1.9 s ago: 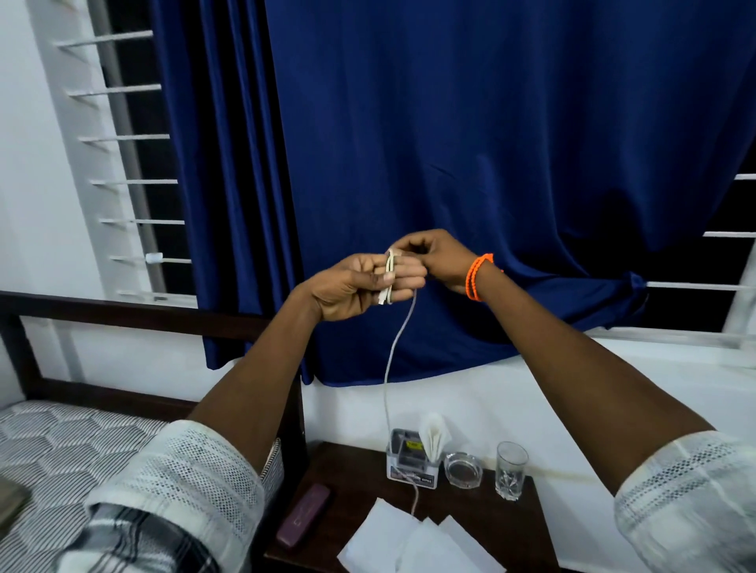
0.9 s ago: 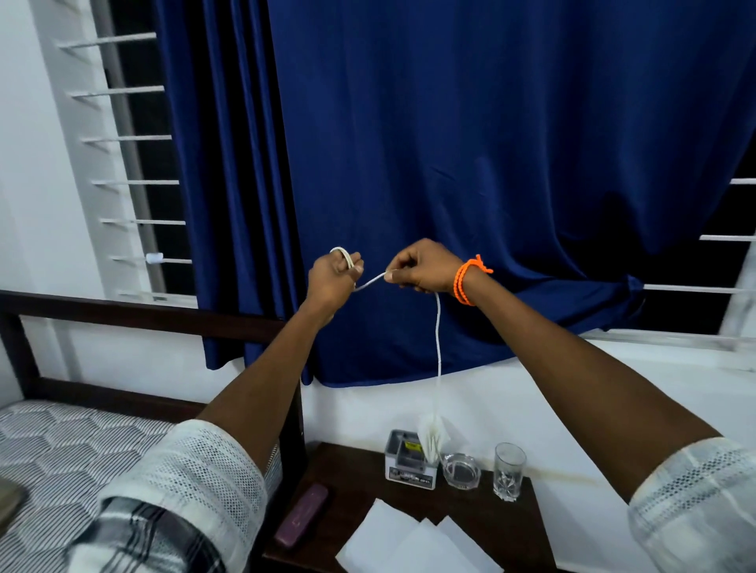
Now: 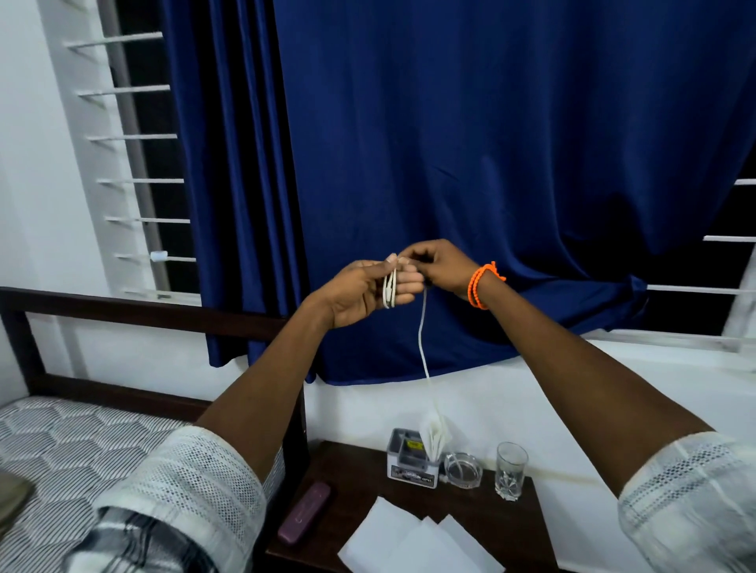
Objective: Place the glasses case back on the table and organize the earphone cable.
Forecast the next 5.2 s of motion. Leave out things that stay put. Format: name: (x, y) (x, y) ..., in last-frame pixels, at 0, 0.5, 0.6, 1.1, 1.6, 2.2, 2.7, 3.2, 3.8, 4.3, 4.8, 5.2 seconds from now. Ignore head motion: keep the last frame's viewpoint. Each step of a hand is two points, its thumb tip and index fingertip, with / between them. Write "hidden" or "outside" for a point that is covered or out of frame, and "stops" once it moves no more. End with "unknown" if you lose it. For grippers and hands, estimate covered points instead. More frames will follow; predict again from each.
white cable: (390, 287) (371, 259) (370, 260) (382, 296) (393, 290) (386, 266) (366, 251) (374, 303) (390, 286) (368, 284) (383, 286) (392, 290)
left hand: (397, 259)/(413, 271) (362, 238)/(382, 240) (361, 240)/(372, 239) (385, 278)/(393, 295) (398, 266)/(414, 282) (387, 240)/(400, 244) (381, 253)/(385, 258) (376, 269)/(389, 302) (386, 255)/(390, 277) (357, 263)/(361, 277) (367, 273)/(377, 281) (380, 283)/(389, 286)
right hand: (403, 263)/(396, 270) (389, 290)/(388, 304) (385, 299)/(389, 312) (407, 279)/(399, 281) (405, 260)/(398, 262) (391, 283)/(384, 288) (387, 299)/(391, 306) (413, 252)/(412, 259) (401, 274)/(391, 280) (381, 279)/(370, 286) (396, 274)/(388, 281) (400, 277)/(394, 284)

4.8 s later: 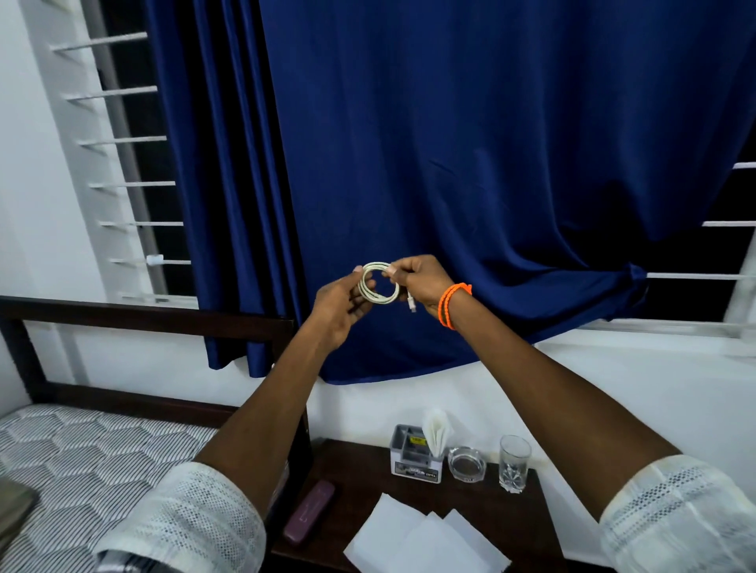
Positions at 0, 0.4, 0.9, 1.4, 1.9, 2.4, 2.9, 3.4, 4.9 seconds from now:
white cable: (379, 282) (389, 287) (385, 297) (400, 311) (386, 302) (376, 299) (371, 334) (359, 398) (353, 445)
left hand: (363, 270)/(373, 278) (376, 280)/(386, 283) (371, 291)/(379, 294) (387, 307)/(396, 310) (374, 299)/(381, 301) (364, 300)/(370, 301) (368, 333)/(369, 337) (356, 409)/(357, 409) (357, 456)/(346, 460)
right hand: (392, 270)/(384, 278) (396, 273)/(390, 281) (403, 284)/(397, 294) (405, 290)/(404, 287) (395, 282)/(396, 292) (385, 304)/(388, 296) (379, 336)/(387, 336) (362, 404)/(371, 403) (354, 456)/(359, 460)

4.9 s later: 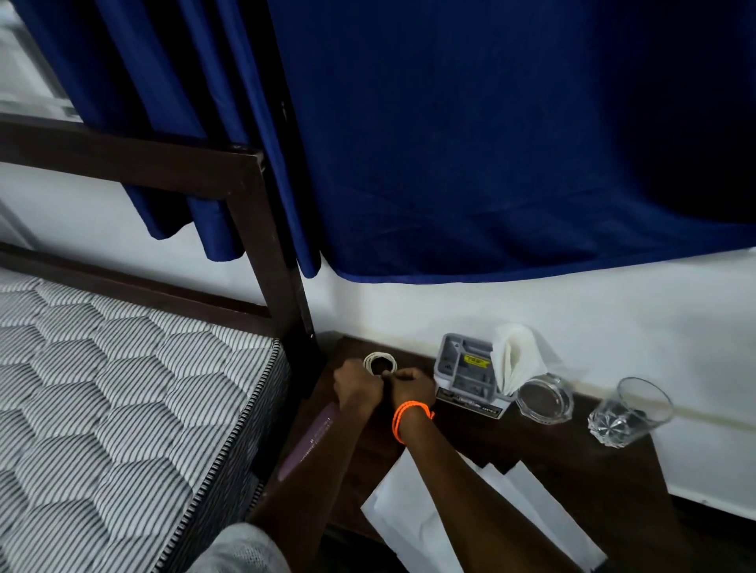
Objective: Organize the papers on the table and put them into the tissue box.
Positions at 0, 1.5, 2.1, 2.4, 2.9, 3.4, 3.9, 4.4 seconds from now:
white cable: (379, 364) (384, 386) stops
white paper tissues: (437, 520) (477, 523) (491, 529) (492, 517) (488, 517) (489, 503) (490, 509) (476, 505)
left hand: (384, 374)/(368, 374) (471, 536)/(440, 504) (475, 524)/(466, 522) (478, 510)/(443, 476) (446, 511)/(439, 497) (459, 525)/(452, 539) (447, 521)/(439, 525) (430, 490)/(438, 510)
right hand: (381, 375)/(388, 377) (521, 553)/(546, 526) (524, 548)/(536, 535) (536, 524)/(545, 518) (548, 517)/(544, 514) (556, 517)/(551, 508) (631, 517)/(631, 508) (551, 512)/(549, 508)

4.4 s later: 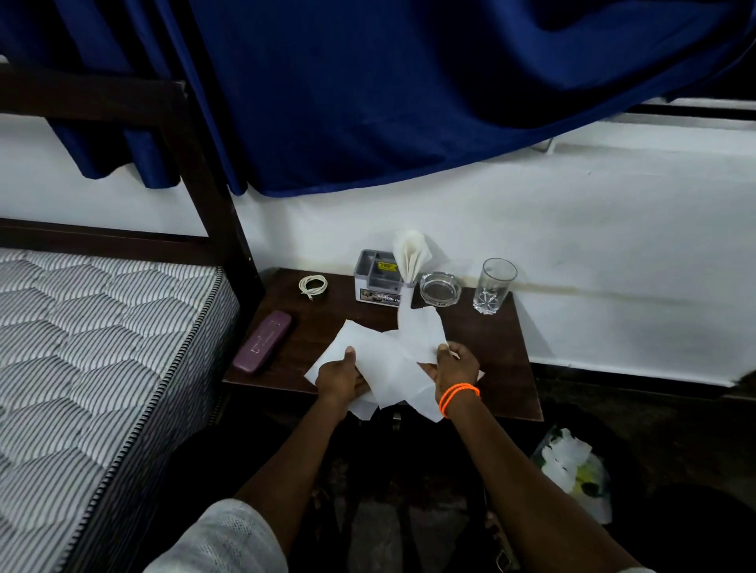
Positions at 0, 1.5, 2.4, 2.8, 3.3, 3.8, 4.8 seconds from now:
white paper tissues: (392, 363) (390, 365) (424, 349) (425, 379) (423, 376) (422, 380) (361, 357)
left hand: (354, 350)/(363, 368) (372, 371)/(360, 372) (413, 339)/(412, 333) (415, 386)/(409, 398) (405, 383)/(402, 394) (416, 389)/(418, 417) (351, 370)/(355, 389)
right hand: (439, 348)/(437, 346) (426, 349)/(424, 354) (445, 341)/(438, 342) (456, 367)/(459, 358) (447, 362)/(452, 351) (442, 371)/(460, 348) (385, 343)/(387, 335)

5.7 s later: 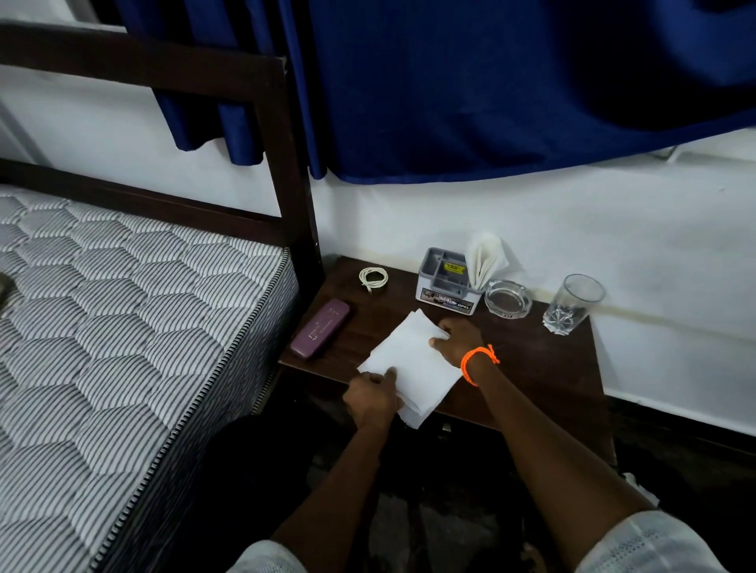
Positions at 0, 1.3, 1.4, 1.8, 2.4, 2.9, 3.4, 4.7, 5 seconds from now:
white paper tissues: (412, 364) (410, 372) (410, 373) (413, 363) (441, 346) (446, 351) (449, 332) (445, 340) (442, 337)
left hand: (390, 366)/(388, 383) (375, 374)/(385, 407) (385, 378)/(388, 404) (388, 367)/(385, 374) (405, 347)/(406, 339) (431, 364)/(414, 332) (442, 336)/(426, 324) (430, 355)/(416, 340) (415, 349)/(409, 355)
right hand: (433, 343)/(438, 339) (426, 355)/(432, 348) (428, 360)/(432, 346) (435, 364)/(439, 351) (460, 362)/(461, 335) (466, 371)/(466, 351) (462, 355)/(462, 332) (454, 364)/(460, 344) (455, 357)/(459, 343)

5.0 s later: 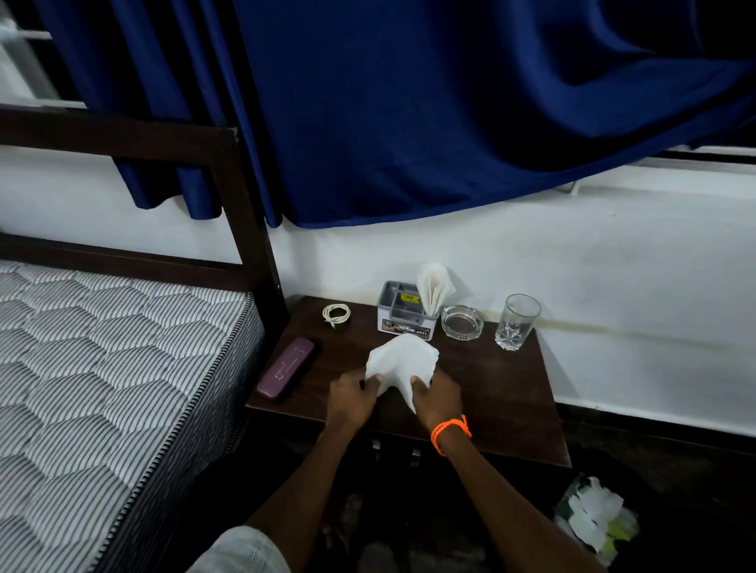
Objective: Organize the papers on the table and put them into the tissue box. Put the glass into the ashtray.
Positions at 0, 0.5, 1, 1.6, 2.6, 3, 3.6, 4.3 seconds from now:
white paper tissues: (402, 363) (396, 302) (403, 261) (401, 268) (391, 284) stops
left hand: (377, 377)/(372, 384) (388, 319)/(390, 333) (394, 268)/(396, 281) (391, 272)/(392, 288) (381, 275)/(374, 275) (392, 290)/(375, 281) (486, 319)/(478, 311) (514, 328)/(504, 306)
right hand: (415, 380)/(418, 367) (390, 331)/(394, 322) (393, 287)/(399, 279) (389, 287)/(395, 284) (392, 290)/(396, 295) (408, 299)/(413, 300) (504, 326)/(509, 326) (510, 325)/(530, 319)

